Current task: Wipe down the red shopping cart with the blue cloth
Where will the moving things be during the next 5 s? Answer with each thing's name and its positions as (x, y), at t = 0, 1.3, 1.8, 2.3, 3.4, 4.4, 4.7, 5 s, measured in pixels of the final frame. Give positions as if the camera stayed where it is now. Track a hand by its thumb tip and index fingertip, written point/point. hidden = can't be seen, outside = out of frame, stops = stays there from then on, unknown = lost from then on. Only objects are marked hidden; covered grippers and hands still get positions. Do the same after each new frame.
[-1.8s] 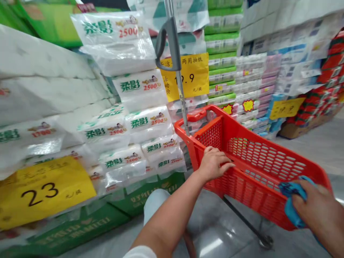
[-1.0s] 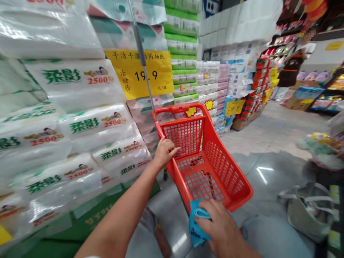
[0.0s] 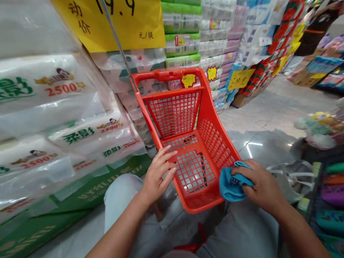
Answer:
red shopping cart: (185, 147) (192, 151) (186, 155) (187, 154) (216, 129) (205, 125) (203, 124) (201, 123)
blue cloth: (233, 183) (225, 188) hidden hidden (224, 147) (211, 143) (238, 129) (253, 125)
left hand: (173, 170)/(178, 171) (173, 182)/(160, 162) (148, 195)/(142, 169) (139, 166)/(139, 153) (182, 172)/(176, 173) (169, 162)/(166, 162) (167, 162)/(165, 162) (167, 160)/(165, 162)
right hand: (245, 183)/(231, 176) (236, 186)/(222, 180) unknown

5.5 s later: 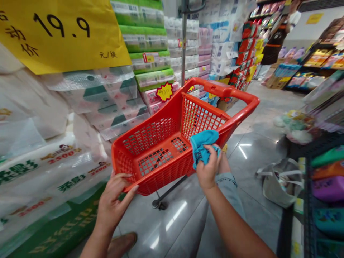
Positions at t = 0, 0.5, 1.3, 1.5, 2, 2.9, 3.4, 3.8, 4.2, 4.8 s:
red shopping cart: (175, 140) (176, 139) (176, 140) (175, 138) (174, 139) (178, 138) (180, 134) (183, 136) (185, 137) (186, 135)
blue cloth: (204, 146) (201, 158) (215, 153) (205, 154) (203, 154) (207, 162) (194, 167) (192, 166) (180, 173) (173, 182)
left hand: (135, 186)/(132, 192) (136, 185)/(132, 192) (137, 187)/(132, 193) (138, 187)/(134, 192) (138, 186)/(133, 191) (132, 182)/(129, 187) (134, 181)/(130, 187) (135, 181)/(131, 187) (140, 181)/(133, 190) (142, 180)/(135, 188)
right hand: (207, 158)/(207, 146) (207, 163)/(204, 153) (219, 145)/(229, 139) (199, 153)/(215, 142) (206, 151)/(210, 144) (206, 161)/(213, 154) (194, 169)/(202, 161) (190, 171)/(196, 160) (177, 180)/(180, 167) (172, 187)/(176, 173)

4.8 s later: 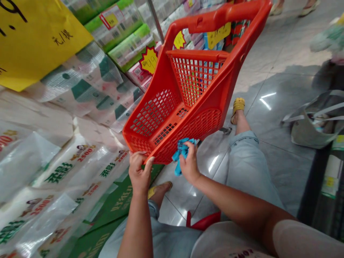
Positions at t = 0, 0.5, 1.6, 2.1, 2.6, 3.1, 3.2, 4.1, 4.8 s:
red shopping cart: (183, 104) (183, 104) (182, 106) (183, 103) (172, 107) (165, 102) (165, 106) (168, 114) (159, 127)
blue cloth: (183, 152) (172, 170) (203, 141) (212, 126) (224, 105) (208, 104) (207, 114) (213, 139) outside
left hand: (152, 157)/(149, 165) (153, 157)/(150, 164) (150, 156)/(148, 162) (147, 155)/(144, 163) (153, 145)/(148, 141) (179, 122)/(175, 114) (177, 122)/(174, 115) (167, 134)/(167, 129) (158, 145)/(159, 149)
right hand: (184, 156)/(183, 144) (176, 169)/(174, 158) (207, 137)/(209, 131) unknown

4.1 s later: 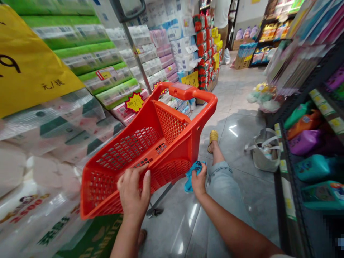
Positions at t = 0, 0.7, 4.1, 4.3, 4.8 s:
red shopping cart: (150, 154) (140, 170) (113, 181) (103, 194) (101, 209)
blue cloth: (193, 174) (245, 118) (217, 189) (202, 218) (187, 205)
left hand: (148, 174)/(148, 168) (137, 188)/(137, 193) (168, 253)/(170, 223) outside/(136, 256) outside
right hand: (197, 169)/(200, 162) (241, 115)/(242, 102) (214, 179)/(200, 172) (198, 214)/(186, 209) (187, 197)/(179, 184)

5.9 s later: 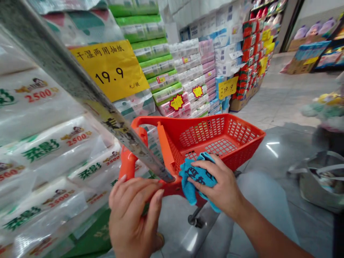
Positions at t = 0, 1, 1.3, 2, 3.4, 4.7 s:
red shopping cart: (193, 150) (191, 142) (193, 148) (192, 146) (194, 141) (194, 141)
blue cloth: (198, 179) (171, 158) (168, 126) (218, 152) (219, 147) (208, 161)
left hand: (156, 191)/(160, 189) (159, 173)/(153, 176) (159, 170)/(152, 175) (182, 172)/(185, 159) (175, 154)/(181, 145) (175, 153)/(181, 145)
right hand: (192, 180)/(193, 166) (160, 155)/(160, 149) (161, 122)/(161, 120) (208, 157)/(203, 148) (222, 155)/(216, 151) (207, 166)/(208, 152)

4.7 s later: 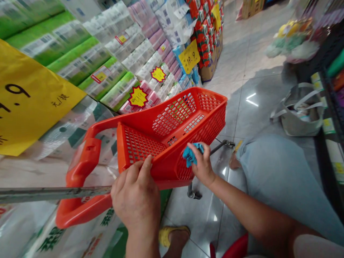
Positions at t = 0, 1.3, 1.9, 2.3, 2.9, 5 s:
red shopping cart: (164, 143) (162, 141) (160, 133) (160, 130) (167, 129) (174, 144)
blue cloth: (192, 153) (185, 177) (208, 132) (206, 126) (216, 123) (247, 107)
left hand: (145, 171)/(150, 156) (142, 164)/(147, 152) (181, 136)/(175, 130) (177, 132)/(176, 127) (178, 133)/(178, 126) (165, 169)/(171, 174)
right hand: (194, 158)/(188, 145) (191, 176)/(188, 170) (209, 132)/(213, 124) (208, 123)/(209, 115) (218, 120)/(222, 115) (247, 114)/(242, 109)

